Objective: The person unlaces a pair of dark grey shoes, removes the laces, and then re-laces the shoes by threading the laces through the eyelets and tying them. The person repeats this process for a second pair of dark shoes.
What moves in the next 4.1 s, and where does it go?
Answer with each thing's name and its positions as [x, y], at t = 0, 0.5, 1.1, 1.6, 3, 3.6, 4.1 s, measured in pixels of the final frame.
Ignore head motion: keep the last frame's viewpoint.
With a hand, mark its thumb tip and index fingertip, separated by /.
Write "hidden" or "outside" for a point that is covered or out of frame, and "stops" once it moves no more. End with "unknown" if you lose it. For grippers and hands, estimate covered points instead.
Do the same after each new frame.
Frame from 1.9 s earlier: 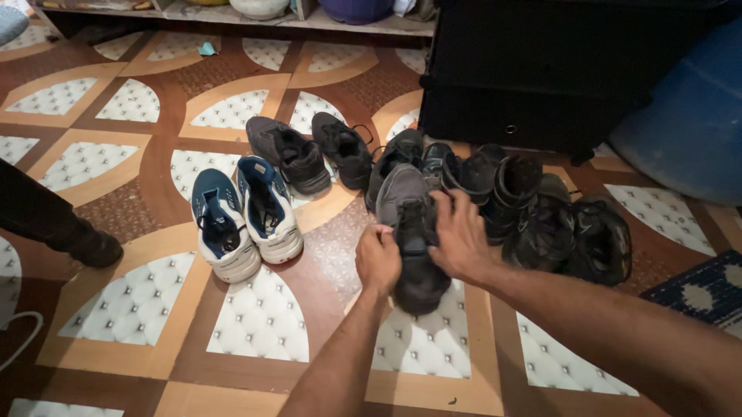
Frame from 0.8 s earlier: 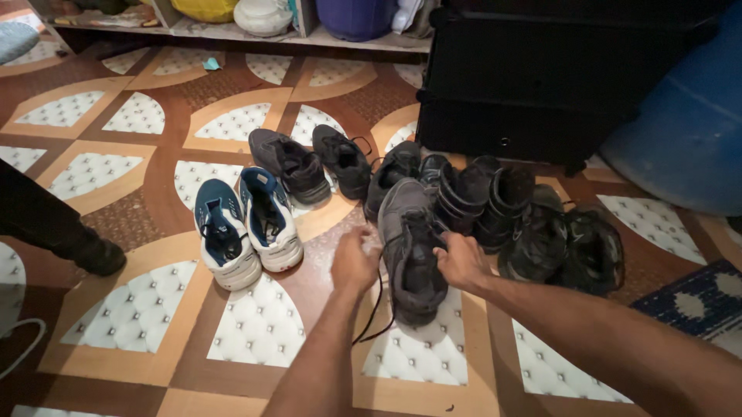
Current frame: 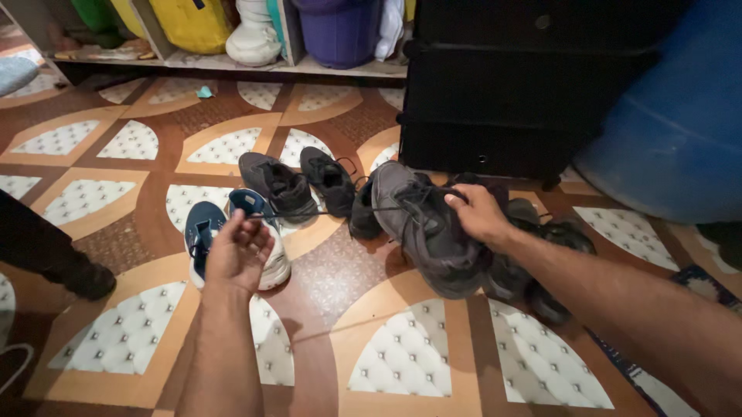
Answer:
dark grey sneaker with laces: [427, 229] [427, 231] [426, 238] [423, 242] [412, 233] [394, 237] [392, 240]
black shoelace of the laced grey sneaker: [348, 211] [394, 229] [415, 199] [414, 197] [404, 196] [407, 221] [422, 218]
left hand: [240, 212]/[244, 226] [365, 185]/[363, 178] [409, 195]/[407, 195] [409, 198]/[405, 198] [406, 196]/[403, 196] [398, 251]/[353, 220] [390, 259]/[351, 242]
right hand: [447, 197]/[447, 202] [442, 192]/[436, 189] [426, 195]/[420, 189] [421, 198]/[414, 192] [420, 190]/[409, 193] [441, 191]/[435, 190] [530, 164]/[520, 162]

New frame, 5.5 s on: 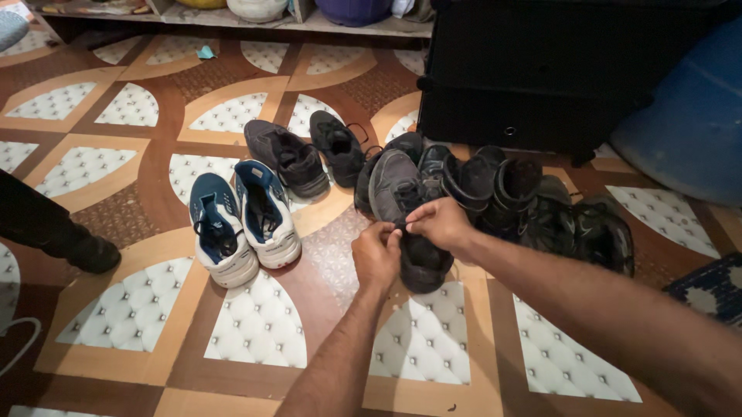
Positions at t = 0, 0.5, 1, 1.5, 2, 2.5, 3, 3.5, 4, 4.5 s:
black shoelace of the laced grey sneaker: [402, 222] [406, 226] [405, 223] [403, 212] [396, 216] [408, 211] [387, 216] [409, 217] [422, 208] [424, 209]
left hand: [397, 230]/[391, 227] [405, 232]/[399, 227] [400, 226]/[400, 222] [375, 216]/[376, 217] [361, 229]/[366, 234] [399, 233]/[391, 232] [308, 198]/[316, 208] [402, 183]/[404, 178] [432, 214]/[424, 216] [440, 220]/[429, 217]
right hand: [410, 228]/[409, 224] [413, 227]/[412, 223] [411, 225]/[411, 224] [448, 250]/[448, 194] [445, 242]/[457, 203] [445, 219]/[445, 211] stops

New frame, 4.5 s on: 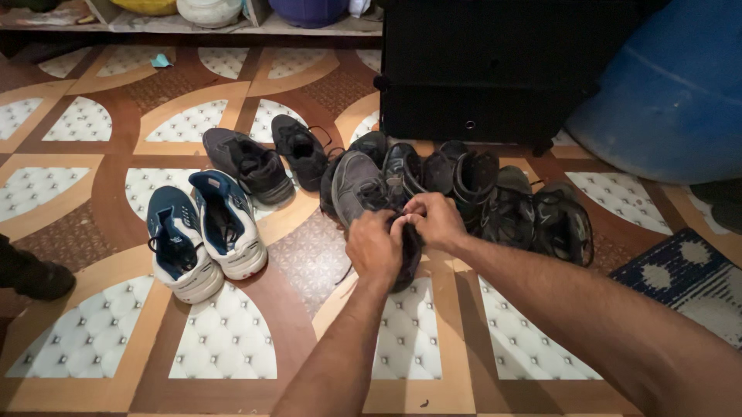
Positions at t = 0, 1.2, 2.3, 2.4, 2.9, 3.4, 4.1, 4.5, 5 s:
dark grey sneaker with laces: [376, 215] [374, 216] [374, 218] [374, 218] [374, 218] [378, 221] [385, 225] [351, 164] [361, 101]
black shoelace of the laced grey sneaker: [388, 208] [388, 210] [388, 212] [388, 211] [388, 210] [384, 205] [372, 202] [350, 137] [356, 138]
left hand: [403, 218]/[393, 216] [400, 216]/[395, 216] [397, 216]/[393, 219] [397, 216]/[393, 220] [399, 215]/[395, 219] [392, 239]/[353, 203] [358, 226]/[352, 218] [342, 159]/[308, 148] [169, 145]/[135, 141]
right hand: [409, 217]/[409, 211] [408, 215]/[405, 213] [407, 216]/[405, 214] [407, 217]/[405, 214] [411, 213]/[404, 214] [418, 206]/[413, 210] [403, 215]/[424, 173] [385, 166]/[385, 167] [389, 124]/[390, 117]

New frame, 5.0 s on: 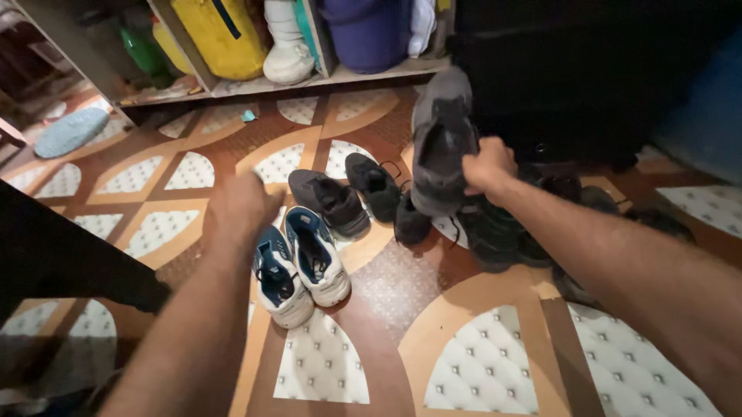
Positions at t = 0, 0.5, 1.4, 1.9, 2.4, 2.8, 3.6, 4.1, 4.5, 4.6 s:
dark grey sneaker with laces: [443, 141] [447, 198] [428, 177] [412, 194] [435, 196] [458, 199] stops
dark grey sneaker without laces: [328, 203] [328, 203] [351, 216] [339, 204] [397, 153] [377, 156] [353, 181] [377, 181] [439, 160] [438, 169]
black shoelace of the laced grey sneaker: [433, 173] [429, 174] [414, 152] hidden hidden hidden [467, 183] stops
long loose black shoelace: hidden hidden hidden hidden hidden [532, 70] outside [541, 146] [495, 143] [490, 143]
left hand: [283, 193]/[257, 191] [310, 228]/[290, 208] [359, 249]/[359, 240] [359, 233]/[363, 228] [409, 222]/[412, 213] [395, 221]/[396, 215] [365, 233]/[365, 231] [400, 238]/[398, 227] [441, 225]/[447, 214] [445, 220]/[446, 216]
right hand: [469, 159]/[469, 152] [475, 188]/[475, 178] [450, 159]/[456, 158] [410, 195]/[416, 181] [423, 165]/[432, 158] outside/[601, 13] outside [552, 112]/[558, 120] [504, 122]/[501, 135] [509, 130]/[496, 139]

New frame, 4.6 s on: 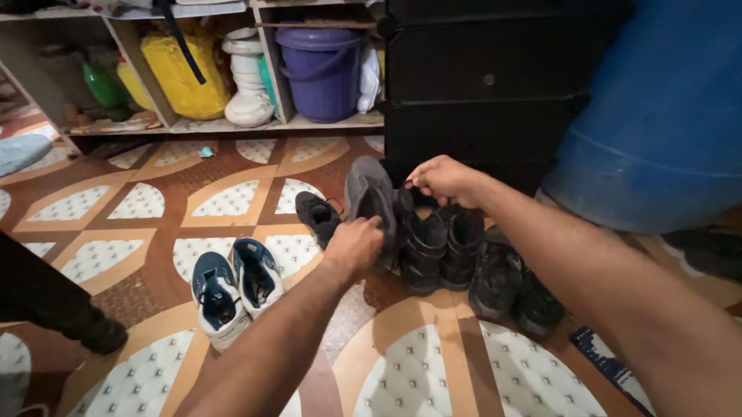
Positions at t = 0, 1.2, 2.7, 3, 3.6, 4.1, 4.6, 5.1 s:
dark grey sneaker with laces: [379, 232] [379, 232] [379, 232] [379, 232] [370, 235] [380, 191] [388, 204] [385, 211]
dark grey sneaker without laces: [371, 210] [331, 241] [308, 294] [306, 294] [301, 291] stops
small black lace-up shoe: [353, 241] [353, 241] [353, 241] [353, 241] [353, 241] [353, 241] [359, 237] [336, 204]
black shoelace of the laced grey sneaker: [383, 219] [383, 219] [383, 219] [383, 219] [369, 226] [374, 207] [379, 186] [378, 196]
long loose black shoelace: [406, 191] hidden [462, 221] hidden hidden hidden hidden hidden
left hand: [372, 250]/[373, 247] [309, 263]/[309, 257] [310, 321]/[313, 311] [315, 332]/[313, 313] [316, 335]/[310, 315] [331, 273]/[318, 267] [349, 270]/[349, 263] [312, 257]/[312, 246]
right hand: [419, 182]/[410, 188] [515, 138]/[511, 140] [466, 216]/[479, 217] [418, 228]/[429, 224] [368, 276]/[381, 272] [396, 195]/[401, 182] [402, 230]/[407, 216] [397, 251]/[401, 242]

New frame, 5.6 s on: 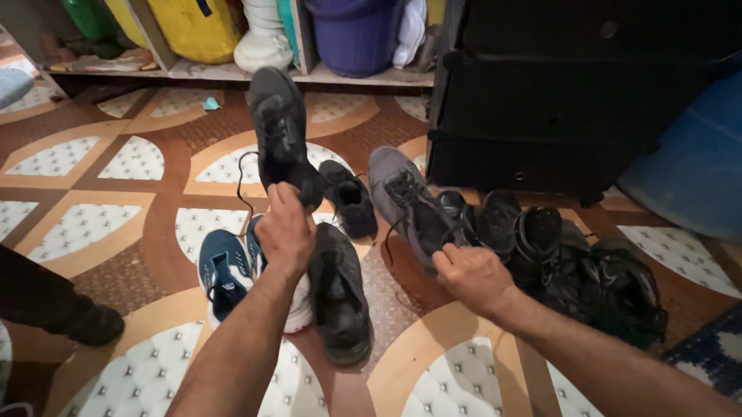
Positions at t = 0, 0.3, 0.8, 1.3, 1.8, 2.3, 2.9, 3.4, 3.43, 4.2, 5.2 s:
dark grey sneaker without laces: [340, 294] [340, 294] [340, 294] [340, 294] [336, 299] [415, 317] stops
small black lace-up shoe: [284, 139] [292, 145] [263, 159] [286, 181] [306, 194] stops
long loose black shoelace: hidden hidden hidden hidden hidden [453, 206] [468, 146] [401, 179] [397, 181] [369, 190] [438, 197]
left hand: [310, 207]/[295, 194] [303, 216]/[293, 199] [282, 206]/[266, 188] [299, 219]/[290, 194] [338, 296]/[318, 260] [424, 257]/[427, 234] [276, 154]/[281, 160] [220, 178]/[221, 184] [219, 178]/[221, 184] [147, 191]/[143, 201] [439, 185]/[427, 189]
right hand: [445, 272]/[448, 268] [427, 267]/[435, 260] [439, 234]/[436, 228] [428, 179]/[416, 170] [466, 150]/[458, 148] [489, 197]/[469, 198] [641, 130]/[665, 156] [661, 158]/[658, 168] [656, 164]/[651, 172] [633, 188]/[634, 195] [444, 202]/[429, 208]

